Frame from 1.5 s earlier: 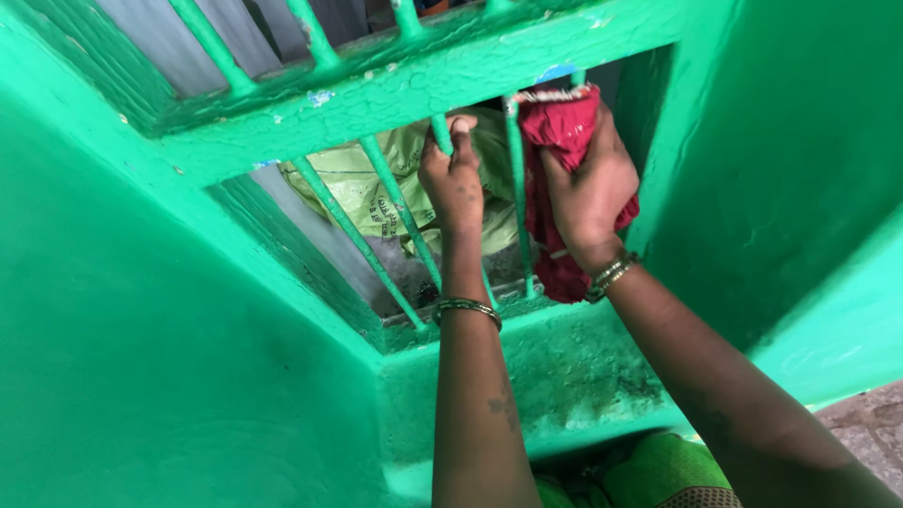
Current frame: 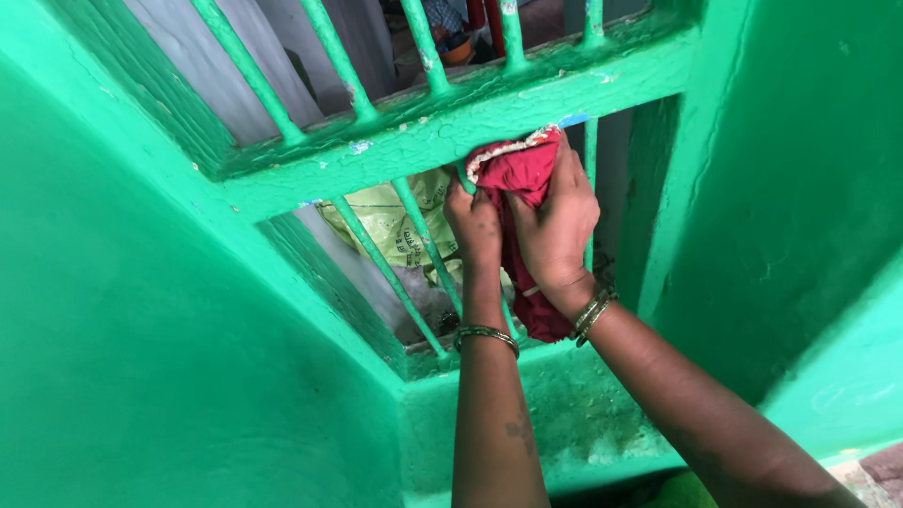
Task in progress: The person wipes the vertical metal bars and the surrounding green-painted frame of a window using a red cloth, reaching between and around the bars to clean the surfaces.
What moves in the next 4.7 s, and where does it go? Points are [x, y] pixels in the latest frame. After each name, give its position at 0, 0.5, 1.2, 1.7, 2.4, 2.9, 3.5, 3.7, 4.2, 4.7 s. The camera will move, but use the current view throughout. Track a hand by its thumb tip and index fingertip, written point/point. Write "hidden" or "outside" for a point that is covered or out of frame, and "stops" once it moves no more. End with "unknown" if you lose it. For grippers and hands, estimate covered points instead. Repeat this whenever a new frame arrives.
red cloth: [522, 205] [527, 282] [536, 339] [533, 340] [481, 252] [428, 243] [464, 294] [478, 324] [490, 359] [494, 363]
left hand: [484, 177]/[478, 155] [480, 164]/[489, 163] [458, 182]/[442, 170] [466, 180]/[453, 170] [383, 243]/[333, 223] [361, 194]/[367, 209] [370, 197]/[376, 204] [368, 192]/[374, 191] [361, 209]/[361, 204] [363, 207]/[365, 216]
right hand: [514, 193]/[559, 123] [518, 269]/[558, 226] [526, 332]/[554, 295] [527, 336]/[558, 298] [490, 255]/[533, 162] [434, 202]/[468, 144] [468, 271]/[495, 226] [481, 301]/[509, 259] [496, 344]/[518, 319] [501, 354]/[524, 314]

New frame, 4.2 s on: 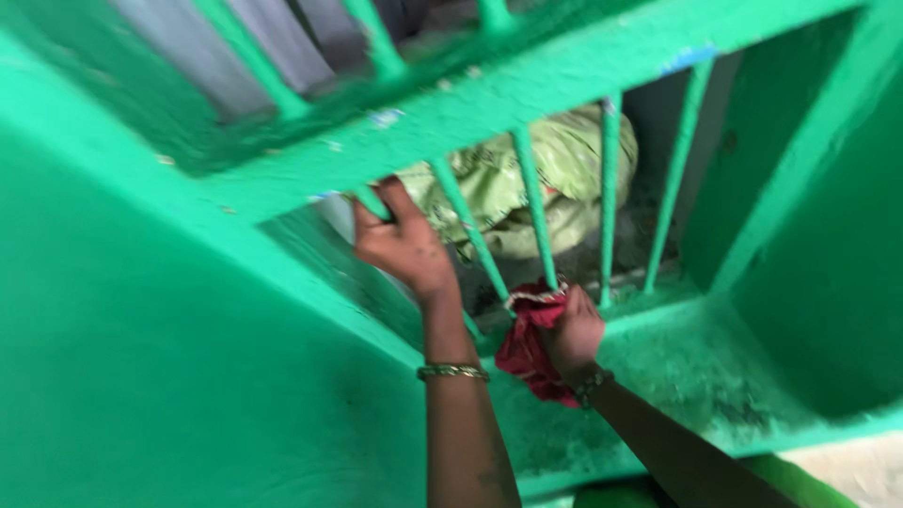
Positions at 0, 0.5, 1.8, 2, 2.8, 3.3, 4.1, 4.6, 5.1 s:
red cloth: [531, 336] [536, 341] [434, 217] [430, 211] [447, 227] [456, 239] [464, 266] [486, 307] [487, 325]
left hand: [382, 173]/[380, 166] [383, 170]/[385, 180] [349, 195]/[384, 165] [344, 191]/[372, 163] [351, 189]/[393, 175] [348, 181]/[401, 180] [346, 182]/[397, 176] [354, 185]/[401, 180] [349, 190]/[390, 182]
right hand: [536, 318]/[563, 291] [543, 330]/[571, 286] [427, 206]/[464, 130] [427, 206]/[462, 142] [451, 226]/[475, 172] [461, 234]/[485, 185] [468, 258]/[493, 209] [490, 299]/[508, 267] [491, 316]/[510, 289]

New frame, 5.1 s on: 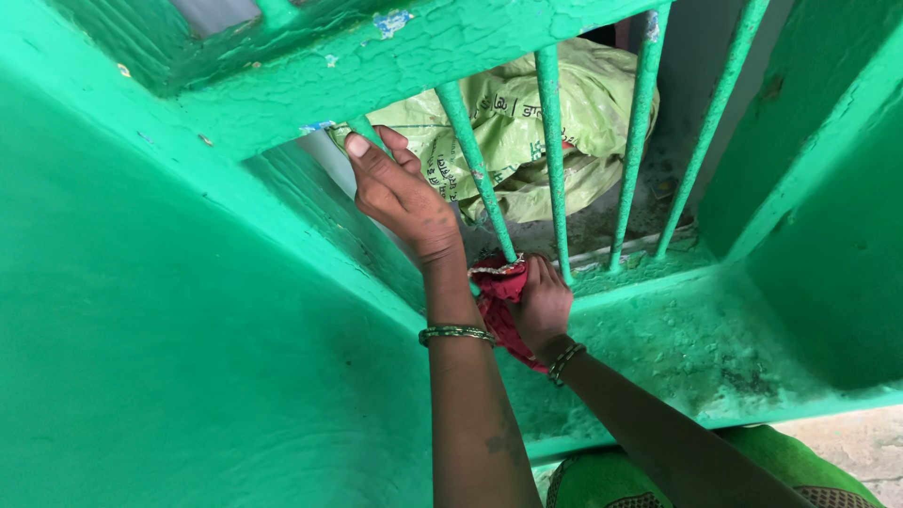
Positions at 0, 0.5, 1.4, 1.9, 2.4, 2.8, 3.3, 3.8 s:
red cloth: [499, 299] [505, 304] [332, 171] [408, 226] [477, 347] [527, 358] [714, 357] [665, 349]
left hand: [351, 141]/[398, 135] [341, 146]/[393, 141] [292, 273]/[273, 218] [410, 250]/[380, 221] [456, 365]/[459, 352] [489, 386]/[481, 374] [707, 363]/[683, 347] [659, 367]/[640, 342]
right hand: [503, 289]/[524, 261] [512, 311]/[535, 261] [331, 189]/[365, 112] [406, 226]/[433, 196] [466, 362]/[482, 316] [513, 410]/[499, 346] [707, 372]/[713, 332] [665, 323]/[677, 321]

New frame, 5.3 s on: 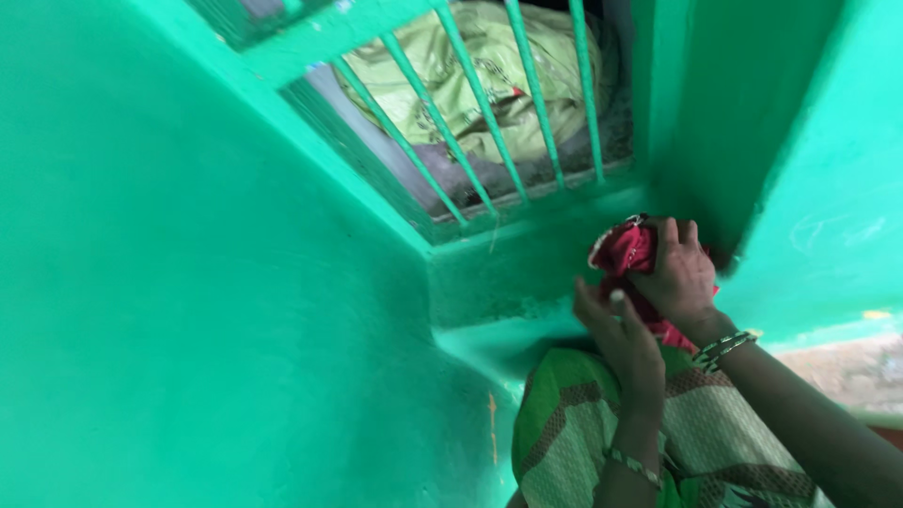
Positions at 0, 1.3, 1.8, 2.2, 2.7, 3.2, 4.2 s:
red cloth: [638, 268] [313, 111] outside outside outside outside outside
left hand: [623, 291]/[591, 269] [327, 97]/[241, 118] outside outside outside outside/[273, 10] outside
right hand: [624, 277]/[649, 228] [454, 117]/[450, 45] outside outside outside outside outside

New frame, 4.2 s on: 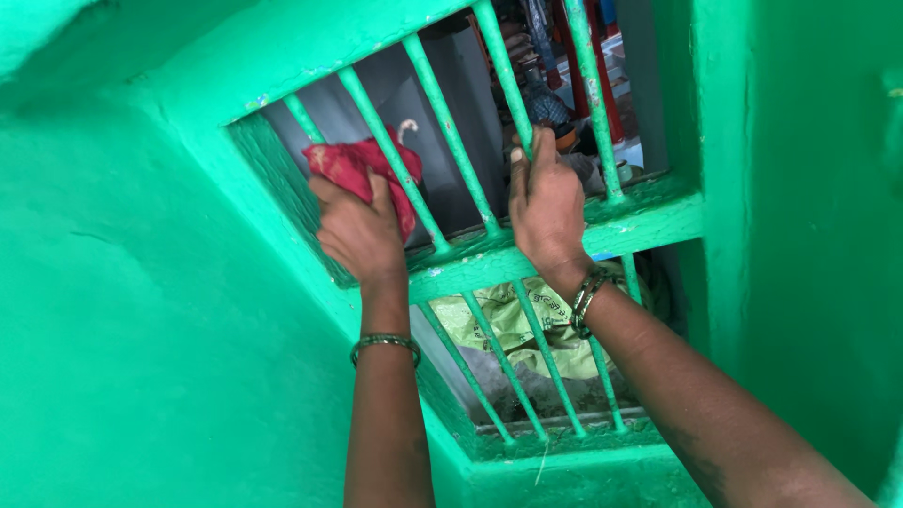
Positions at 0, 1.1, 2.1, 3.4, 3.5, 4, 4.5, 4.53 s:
red cloth: [367, 172] [370, 115] [418, 187] [422, 75] [423, 76] [446, 99] [452, 144] [450, 145]
left hand: [376, 168]/[330, 186] [391, 88]/[340, 103] [443, 180]/[383, 192] [451, 56]/[393, 84] [450, 60]/[397, 84] [461, 98]/[409, 103] [475, 147]/[426, 158] [474, 147]/[422, 156]
right hand: [516, 147]/[524, 135] [519, 155]/[525, 132] [513, 149]/[516, 132] [504, 138]/[519, 115] [506, 140]/[517, 113] [503, 135]/[514, 113] [496, 144]/[505, 112] [497, 148]/[505, 113]

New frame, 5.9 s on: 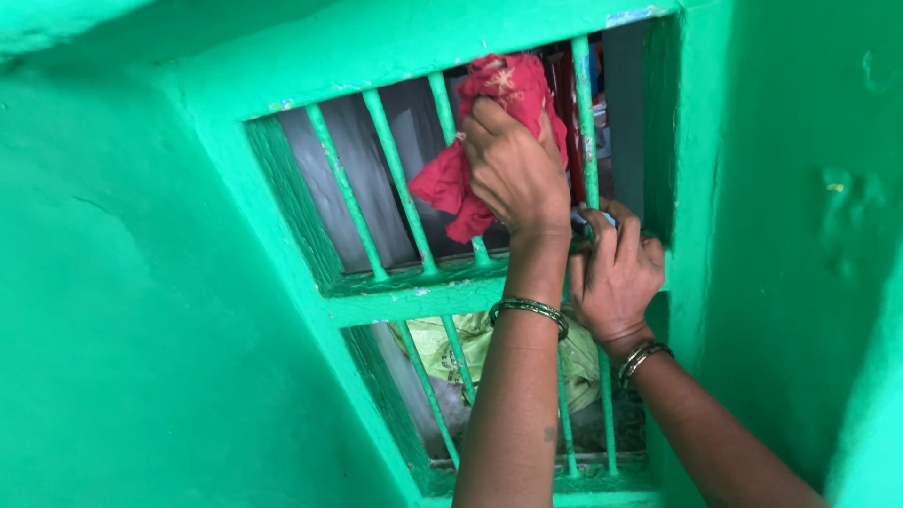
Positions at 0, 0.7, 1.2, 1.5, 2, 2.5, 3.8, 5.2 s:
red cloth: [497, 127] [526, 207] [523, 210] [527, 216] [537, 171] [564, 100] [554, 186] [580, 185]
left hand: [545, 113]/[490, 111] [562, 207]/[513, 212] [561, 209]/[511, 218] [581, 229]/[514, 220] [572, 182]/[495, 182] [602, 107]/[547, 116] [596, 197]/[530, 171] [604, 214]/[557, 205]
right hand: [584, 247]/[590, 204] [583, 257]/[588, 217] [585, 253]/[591, 221] [596, 259]/[600, 219] [613, 333]/[624, 262] [614, 318]/[623, 266] [625, 315]/[622, 278] [612, 321]/[616, 278]

